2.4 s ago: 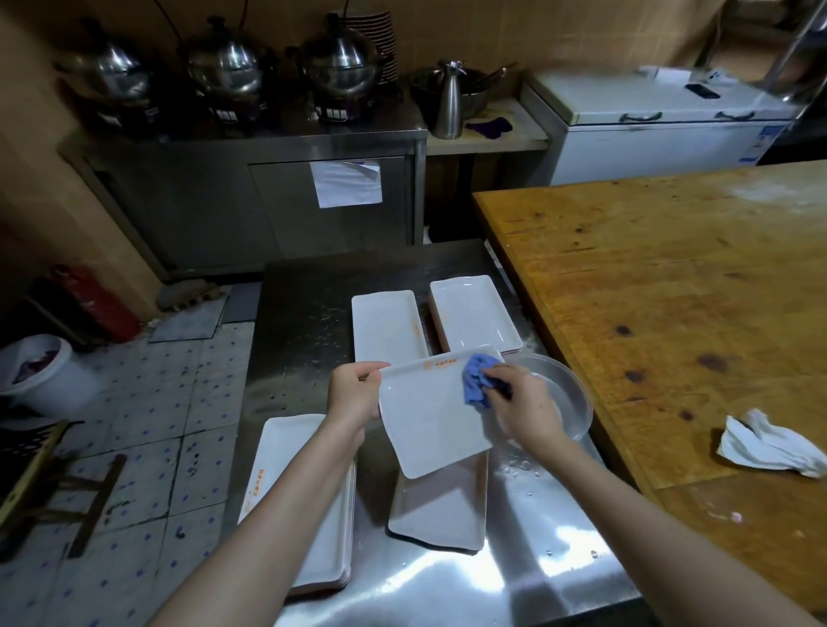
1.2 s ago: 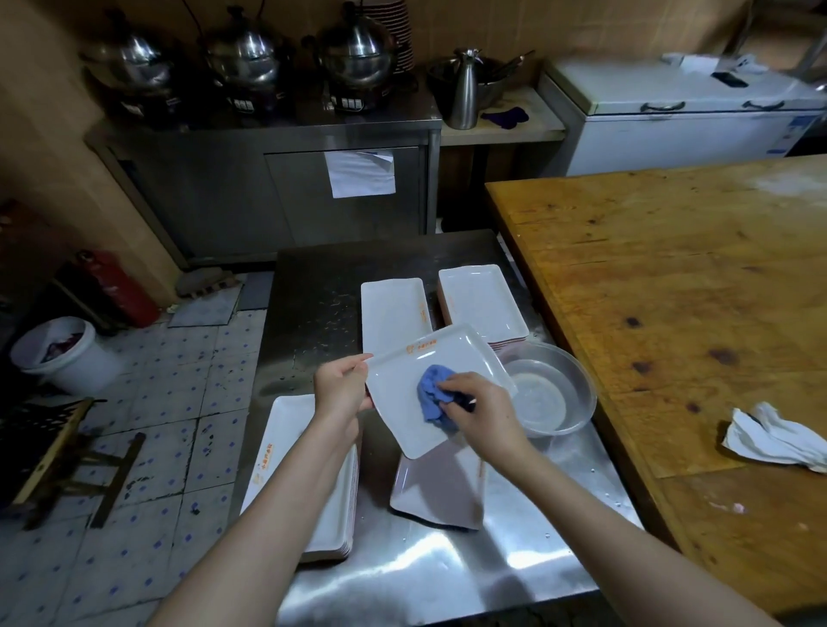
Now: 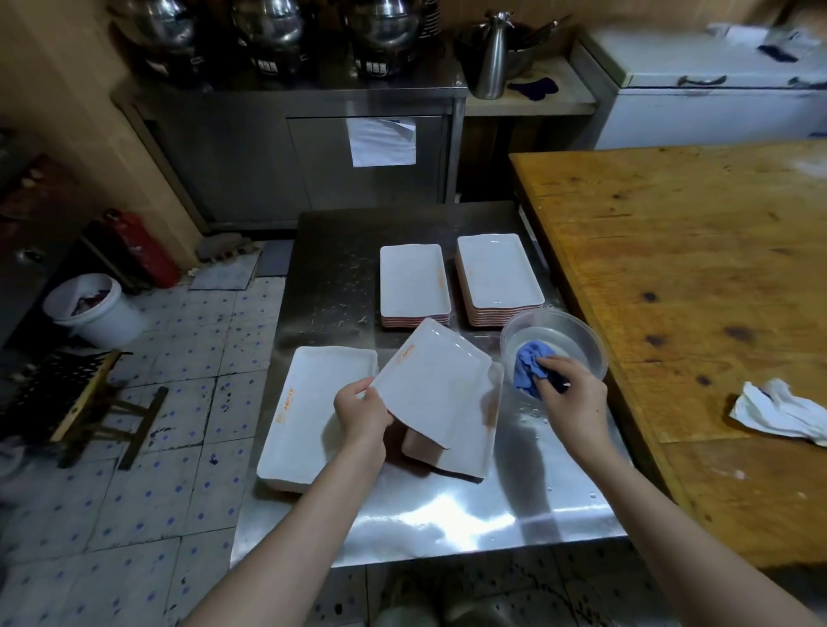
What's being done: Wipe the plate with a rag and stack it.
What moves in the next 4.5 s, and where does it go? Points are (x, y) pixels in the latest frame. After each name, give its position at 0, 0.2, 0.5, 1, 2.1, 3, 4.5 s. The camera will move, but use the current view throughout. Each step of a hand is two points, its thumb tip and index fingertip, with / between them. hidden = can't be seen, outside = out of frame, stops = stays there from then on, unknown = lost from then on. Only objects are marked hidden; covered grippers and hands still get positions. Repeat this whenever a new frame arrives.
blue rag: (531, 366) (533, 367) (534, 371) (521, 362) (491, 310) (491, 304) (530, 313)
white rectangular plate: (433, 381) (440, 402) (445, 406) (455, 421) stops
white rectangular plate: (413, 281) (413, 281) (413, 281) (413, 281) (413, 281) (412, 282) (460, 320)
left hand: (367, 394)/(376, 379) (376, 412)/(388, 396) (397, 434)/(413, 428) (399, 402)/(398, 388) (383, 313)/(380, 309) (384, 327)/(383, 322) (410, 274)/(417, 270)
right hand: (544, 380)/(540, 359) (548, 381)/(544, 359) (547, 384)/(544, 362) (535, 374)/(531, 353) (499, 320)/(494, 306) (500, 314)/(494, 300) (542, 321)/(540, 305)

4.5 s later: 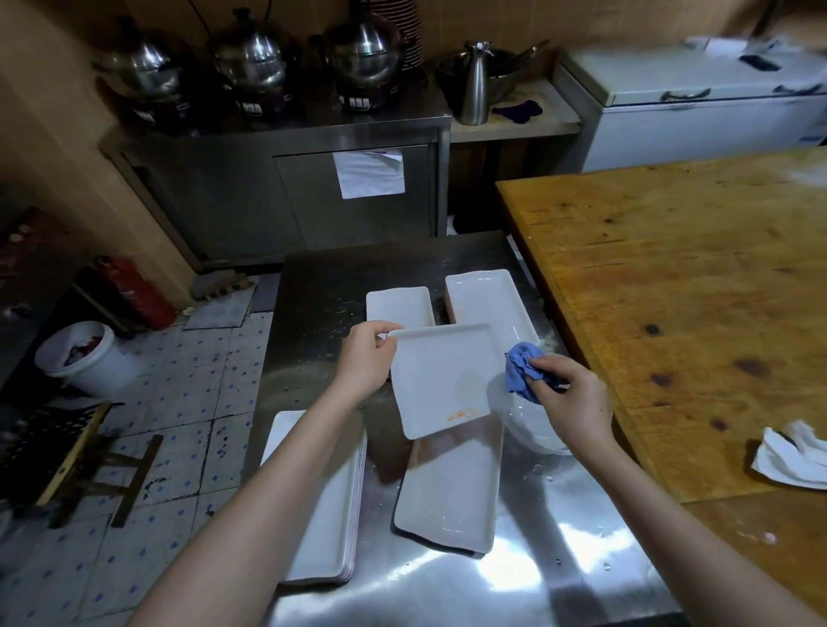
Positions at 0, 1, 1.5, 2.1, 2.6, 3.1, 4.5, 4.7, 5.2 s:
blue rag: (522, 368) (496, 360) (439, 357) (523, 351) (456, 357) (518, 346) (461, 397) (512, 379) (416, 413)
white rectangular plate: (447, 379) (458, 393) (470, 391) (476, 392) (496, 388) (482, 389) (471, 385) (459, 388) (471, 384)
left hand: (389, 334)/(397, 327) (413, 337)/(426, 342) (413, 339)/(426, 342) (420, 336)/(436, 345) (431, 333)/(448, 338) (417, 341)/(434, 344) (391, 358)/(402, 353) (381, 360)/(396, 354) (384, 359)/(396, 353)
right hand: (535, 378)/(532, 360) (506, 367)/(503, 349) (448, 364)/(443, 347) (533, 356)/(532, 338) (465, 365)/(462, 345) (526, 358)/(523, 337) (474, 418)/(466, 393) (521, 394)/(517, 375) (427, 440)/(413, 422)

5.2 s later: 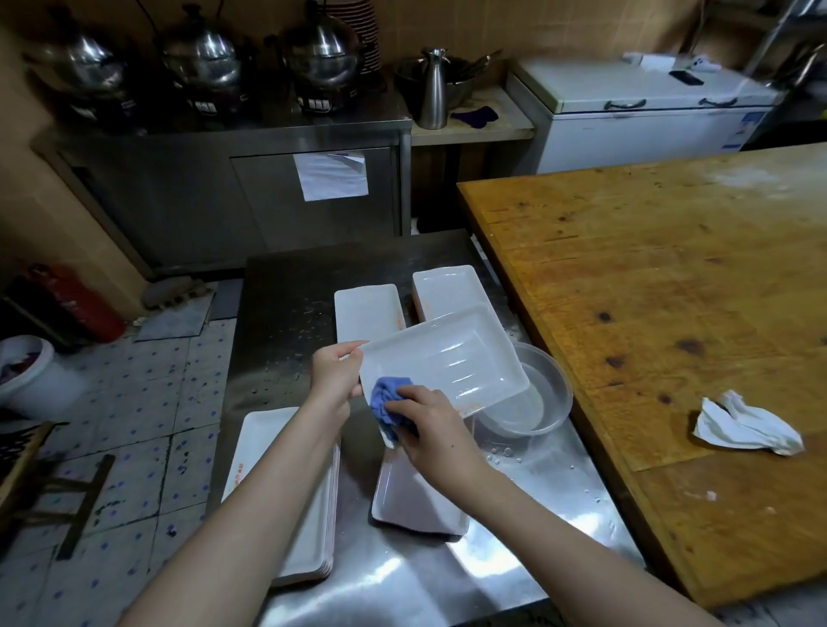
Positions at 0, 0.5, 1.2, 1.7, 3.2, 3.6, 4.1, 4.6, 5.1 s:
blue rag: (390, 402) (479, 359) (418, 377) (483, 374) (470, 390) (467, 385) (466, 377) (456, 353) (452, 347)
white rectangular plate: (442, 371) (425, 375) (423, 375) (400, 414) (423, 461) stops
left hand: (357, 352)/(369, 345) (346, 351)/(359, 344) (340, 361)/(352, 355) (323, 415)/(333, 403) (349, 442)/(351, 428) (365, 453)/(365, 447) (361, 412)/(363, 400) (343, 350)/(348, 355) (352, 362)/(347, 366)
right hand: (402, 427)/(387, 411) (490, 364)/(486, 344) (432, 387)/(424, 373) (491, 393)/(489, 371) (478, 407)/(474, 386) (474, 403)/(471, 382) (473, 393)/(469, 373) (462, 365)/(458, 349) (461, 360)/(455, 343)

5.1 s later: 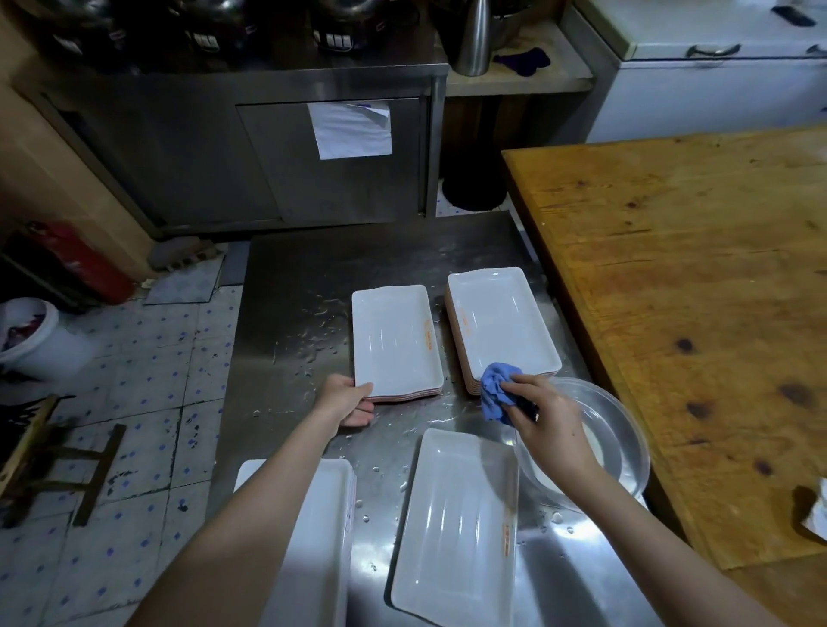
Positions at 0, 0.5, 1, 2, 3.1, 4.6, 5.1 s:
blue rag: (499, 389) (502, 389) (506, 397) (533, 402) (506, 390) (429, 409) (527, 396)
white rectangular plate: (395, 341) (393, 346) (370, 358) (447, 421) (444, 423) (494, 453) (465, 439)
left hand: (372, 388)/(366, 391) (347, 398)/(357, 383) (317, 411)/(327, 382) (365, 398)/(390, 388) (360, 352)/(380, 352) (395, 372)/(423, 386) (366, 376)/(399, 378)
right hand: (510, 409)/(504, 385) (514, 407)/(505, 385) (520, 414)/(511, 392) (546, 417)/(540, 391) (519, 405)/(514, 381) (439, 431)/(433, 399) (541, 413)/(535, 383)

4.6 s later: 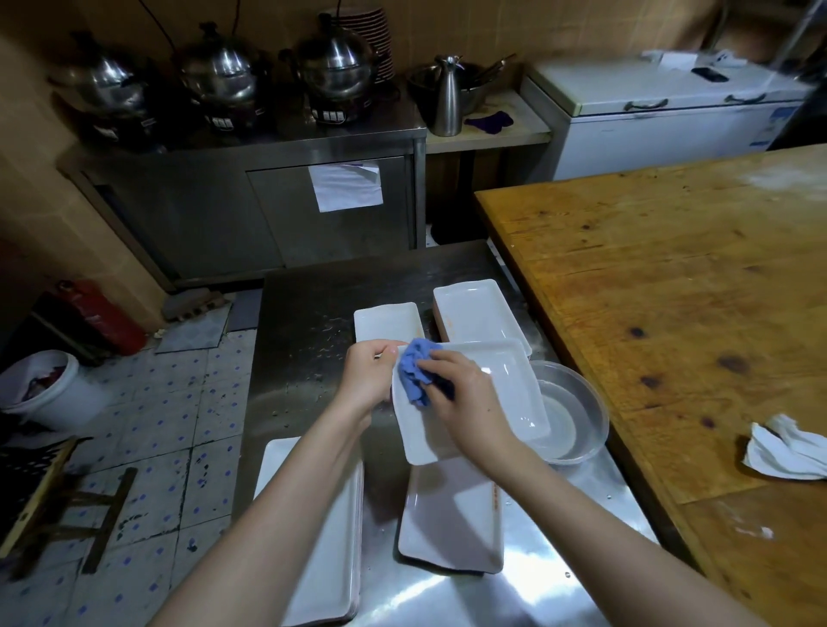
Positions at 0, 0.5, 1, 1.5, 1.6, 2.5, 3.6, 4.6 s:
blue rag: (417, 368) (494, 358) (404, 398) (458, 388) (420, 409) (517, 387) (500, 389) (504, 373)
white rectangular plate: (470, 399) (448, 392) (462, 387) (425, 395) (432, 395) (487, 390) (470, 396) (473, 403)
left hand: (391, 343)/(412, 352) (368, 349)/(394, 349) (366, 355)/(386, 356) (335, 374)/(359, 368) (341, 375)/(363, 370) (412, 382)/(432, 371) (391, 389)/(405, 379) (394, 387)/(411, 378)
right hand: (427, 384)/(420, 361) (506, 369)/(500, 348) (419, 419)/(410, 393) (468, 404)/(460, 382) (431, 429)/(420, 411) (529, 406)/(516, 382) (511, 412)/(498, 388) (514, 388)/(502, 362)

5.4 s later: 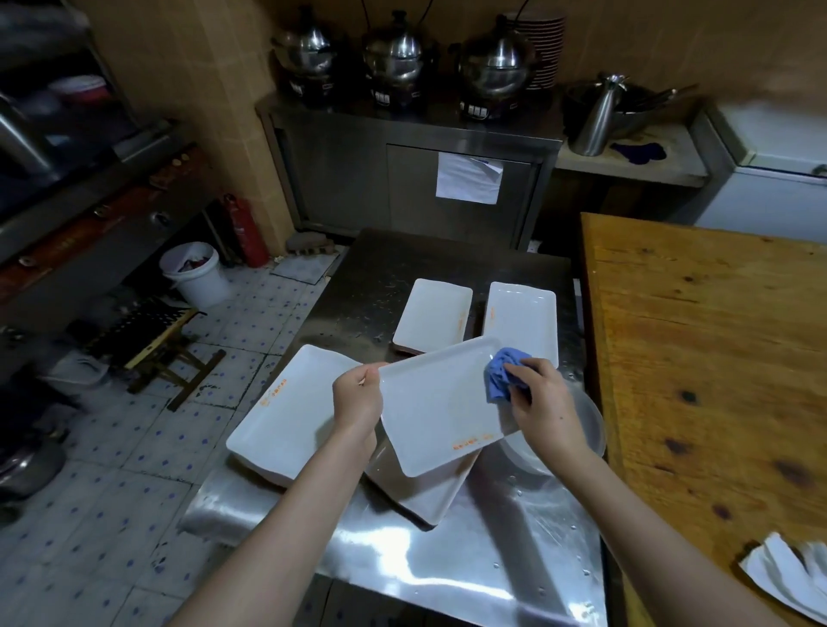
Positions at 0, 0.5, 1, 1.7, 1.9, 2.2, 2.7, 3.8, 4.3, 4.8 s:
blue rag: (505, 372) (526, 387) (524, 400) (515, 366) (520, 356) (518, 353) (516, 354) (550, 372) (550, 380) (528, 375)
white rectangular plate: (448, 405) (418, 444) (429, 449) (424, 459) stops
white rectangular plate: (433, 315) (433, 315) (433, 315) (433, 315) (433, 315) (434, 315) (434, 317) (444, 344) (461, 374) (452, 369)
left hand: (370, 374)/(393, 367) (341, 447)/(355, 436) (354, 479)/(381, 467) (388, 368)/(398, 364) (408, 343)/(413, 343) (406, 337)/(397, 342) (401, 347)/(395, 339) (388, 348)/(397, 334) (405, 345)/(417, 333) (407, 322)/(415, 312)
right hand: (516, 388)/(510, 364) (532, 406)/(531, 383) (532, 418)/(529, 395) (524, 381)/(520, 360) (527, 371)/(524, 352) (524, 366)/(521, 348) (522, 368)/(519, 350) (559, 391)/(556, 368) (558, 398)/(556, 374) (536, 389)/(533, 367)

